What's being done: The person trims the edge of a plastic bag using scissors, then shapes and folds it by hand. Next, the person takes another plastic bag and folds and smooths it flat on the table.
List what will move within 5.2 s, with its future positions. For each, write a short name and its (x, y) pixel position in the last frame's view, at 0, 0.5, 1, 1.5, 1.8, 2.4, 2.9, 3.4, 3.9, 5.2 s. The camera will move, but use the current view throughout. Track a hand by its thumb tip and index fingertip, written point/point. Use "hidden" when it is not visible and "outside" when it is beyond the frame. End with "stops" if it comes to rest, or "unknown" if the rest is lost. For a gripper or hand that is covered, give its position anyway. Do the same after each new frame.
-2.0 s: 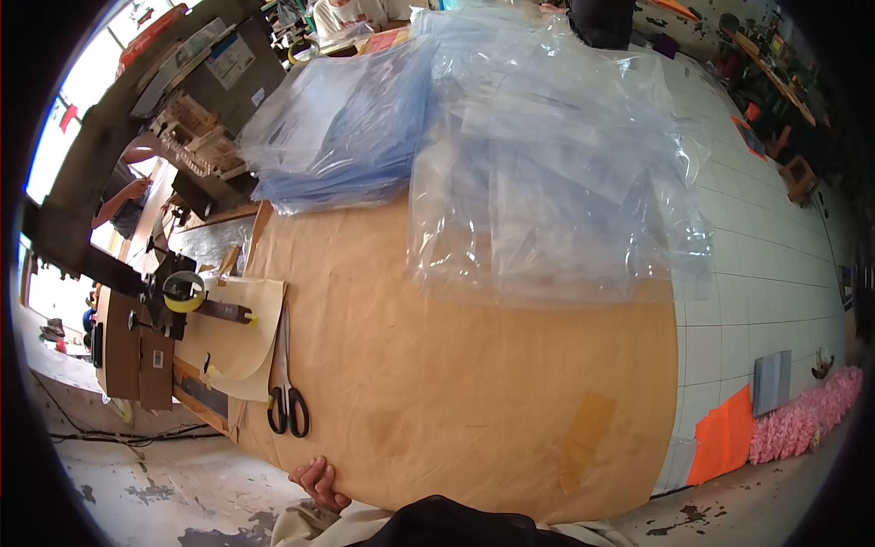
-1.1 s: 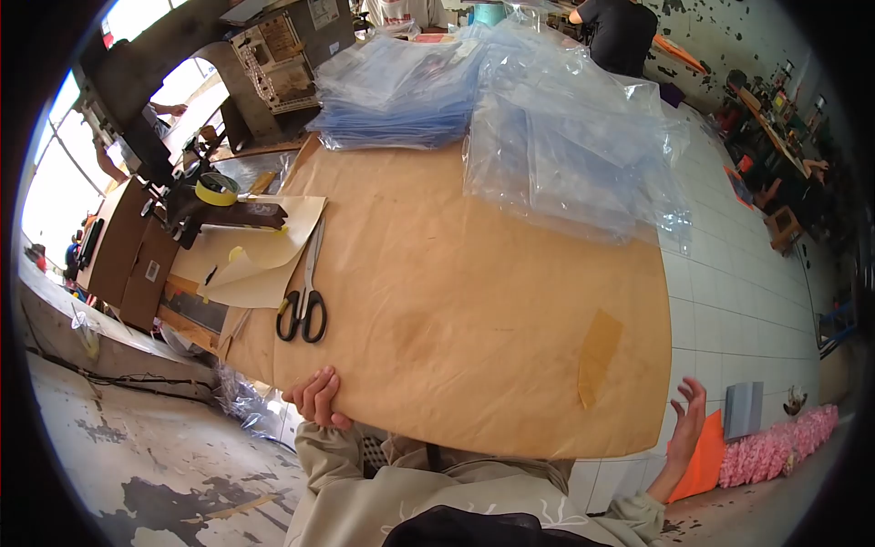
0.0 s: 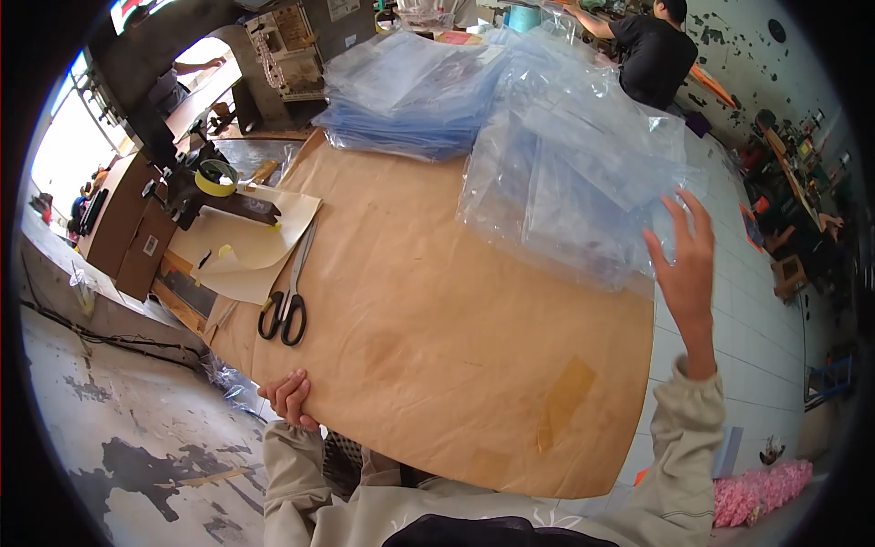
clear plastic bag: (599, 139) (599, 139) (573, 130) (463, 379) (462, 382) (475, 381) (490, 381) (412, 361) (390, 357) (375, 353)
left hand: (306, 414)/(305, 380) (306, 414)/(307, 384) (307, 415)/(313, 386) (296, 391)/(303, 380) (350, 419)/(337, 407) (359, 414)/(352, 399) (373, 432)/(367, 393) (282, 396)/(284, 381) (469, 504)/(492, 456) (448, 461)/(479, 445)
right hand: (652, 235)/(668, 199) (598, 150)/(596, 120) (623, 169)/(607, 147) (578, 434)/(554, 434) (578, 430)/(575, 407) (588, 429)/(603, 398) (593, 425)/(601, 420) (507, 455)/(506, 437) (488, 452)/(490, 445) (499, 447)/(494, 438)

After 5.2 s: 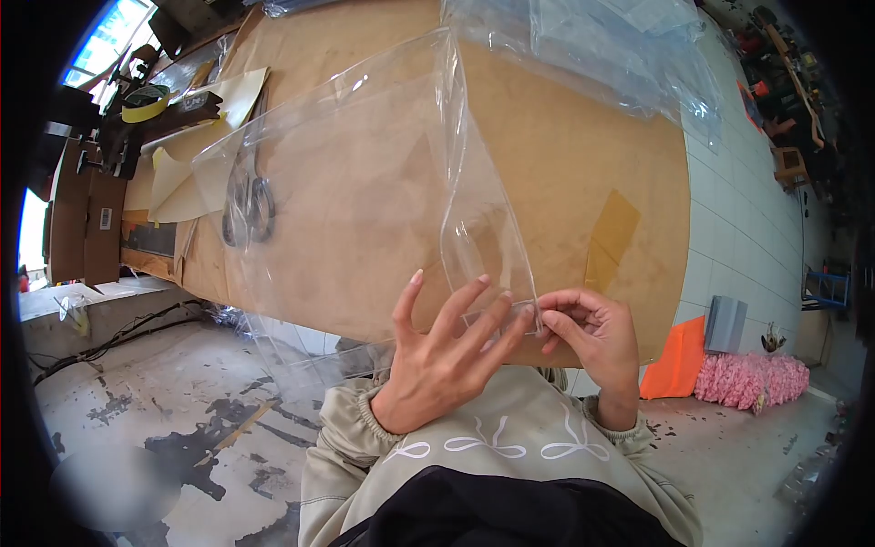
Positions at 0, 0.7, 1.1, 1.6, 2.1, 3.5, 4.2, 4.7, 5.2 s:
clear plastic bag: (366, 219) (372, 237) (382, 241) (365, 220) (361, 219) (383, 198) stops
black-handled scissors: (252, 181) (252, 181) (248, 176) (286, 14) (609, 273) (573, 345) (574, 339) stops
left hand: (484, 341)/(522, 314) (521, 345)/(545, 313) (525, 380)/(549, 348) (511, 349)/(531, 321) (500, 327)/(525, 305) (514, 323)/(552, 297) (515, 330)/(559, 300) (517, 327)/(559, 299) (517, 321)/(555, 294)
right hand: (546, 313)/(537, 302) (285, 194)/(282, 179) (270, 140)/(254, 147) (343, 3)/outside (629, 266)/(613, 246) (558, 401)/(558, 368) (565, 396)/(561, 366) (560, 398)/(559, 365) (552, 396)/(564, 361)

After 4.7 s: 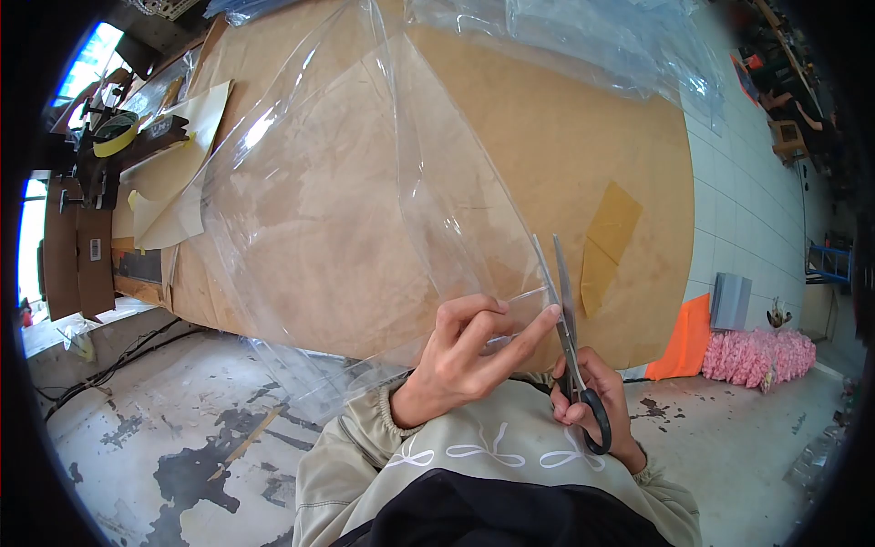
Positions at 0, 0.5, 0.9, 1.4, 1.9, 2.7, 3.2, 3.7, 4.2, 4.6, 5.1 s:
clear plastic bag: (358, 216) (360, 215) (359, 214) (351, 204) (342, 242) (371, 236) (364, 240) (376, 219) (429, 237) (440, 233) (440, 238)
black-handled scissors: (567, 347) (569, 342) (570, 342) (632, 314) (620, 268) stops
left hand: (510, 339)/(552, 312) (509, 333)/(548, 307) (510, 330)/(548, 306) (498, 345)/(533, 319) (473, 388)/(506, 376) (403, 419)/(401, 422) (367, 427)/(363, 433) (446, 404)/(463, 405) (517, 410)/(562, 355) (472, 393)/(471, 320) (322, 318)/(301, 315)
right hand: (557, 414)/(556, 375) (549, 410)/(562, 370) (548, 407)/(565, 367) (601, 353)/(631, 323) (526, 356)/(518, 341) (635, 119)/(631, 111) (743, 108)/(744, 109) (772, 246)/(774, 233) (587, 305)/(601, 248) (604, 261)/(607, 240) (614, 257)/(621, 275)

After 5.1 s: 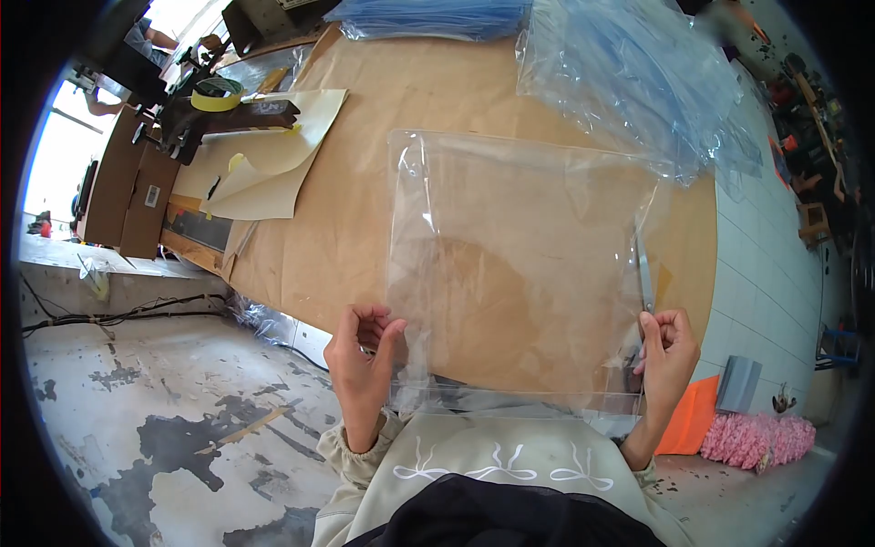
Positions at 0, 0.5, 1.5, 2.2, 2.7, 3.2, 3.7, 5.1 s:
clear plastic bag: (520, 273) (520, 275) (521, 278) (515, 277) (474, 275) (478, 281) (541, 298) (521, 286)
left hand: (400, 321)/(380, 314) (389, 315)/(388, 319) (382, 313)/(388, 320) (394, 148)/(394, 160) (470, 411)/(497, 366) (470, 407)/(499, 364) (563, 429)/(578, 396) (408, 224)/(416, 198)
right hand: (647, 311)/(650, 327) (650, 314)/(652, 329) (649, 317)/(652, 329) (659, 200)/(650, 188) (610, 435)/(608, 411) (582, 461)/(585, 425) (520, 413)/(511, 384) (437, 186)/(443, 135)

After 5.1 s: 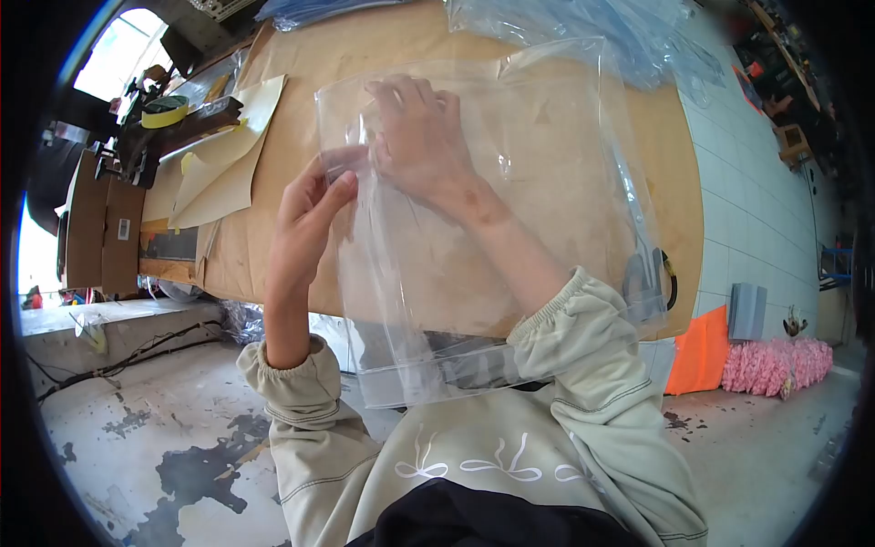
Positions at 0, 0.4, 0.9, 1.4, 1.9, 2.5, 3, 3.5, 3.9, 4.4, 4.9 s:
left hand: (354, 174)/(361, 151) (330, 110)/(349, 98) (333, 115)/(350, 92) (330, 98)/(347, 104) (337, 124)/(341, 107) (378, 202)/(338, 152) (383, 207)/(332, 149) (399, 353)/(365, 296) (412, 393)/(412, 353) (413, 383)/(407, 369) (413, 385)/(407, 367)
right hand: (381, 135)/(375, 84) (382, 133)/(383, 86) (375, 130)/(368, 85) (377, 142)/(361, 94) (382, 135)/(373, 105) (397, 188)/(394, 135) (545, 433)/(510, 402) (439, 308)/(393, 277) stops

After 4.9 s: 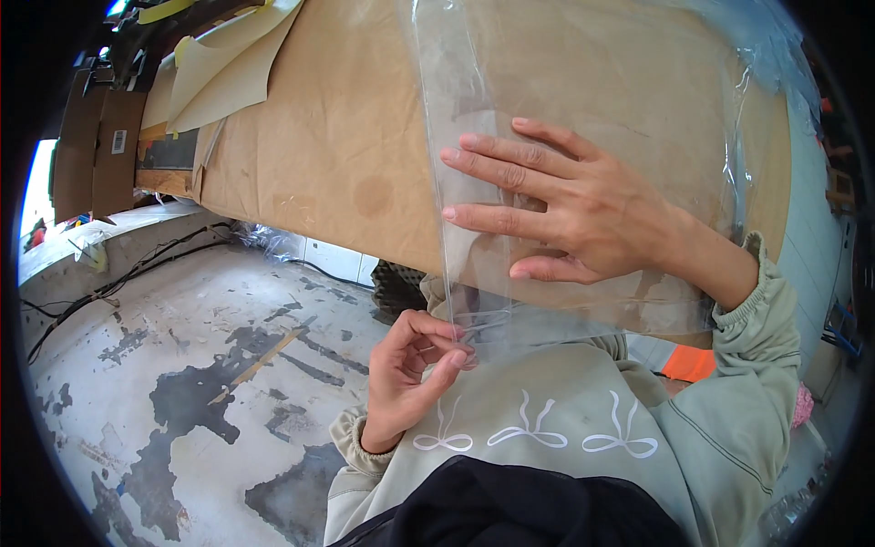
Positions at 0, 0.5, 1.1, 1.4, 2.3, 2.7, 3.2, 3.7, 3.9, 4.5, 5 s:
clear plastic bag: (581, 164) (584, 150) (602, 140) (602, 139) (585, 159) (590, 161) (563, 190) (342, 52) (528, 128) (532, 124) (515, 121)
black-handled scissors: (736, 219) (736, 219) (736, 219) (736, 219) (736, 219) (736, 219) (736, 219) (736, 219) (736, 219) (727, 258) (717, 256)
left hand: (458, 356)/(454, 333) (443, 260)/(423, 197) outside outside (402, 10)/(384, 18) (388, 4)/(380, 8) (287, 51)/outside (323, 398)/(253, 302) (574, 442)/(619, 410) (625, 329)/(599, 269) (658, 293)/(668, 287)
right hand: (513, 271)/(466, 215) (516, 271)/(467, 178) (515, 271)/(468, 174) (514, 273)/(468, 176) (422, 7)/outside (422, 13)/(417, 3) (396, 22)/outside (825, 147)/(818, 116) (789, 218)/(793, 185) (710, 309)/(750, 259) (681, 302)/(716, 234)

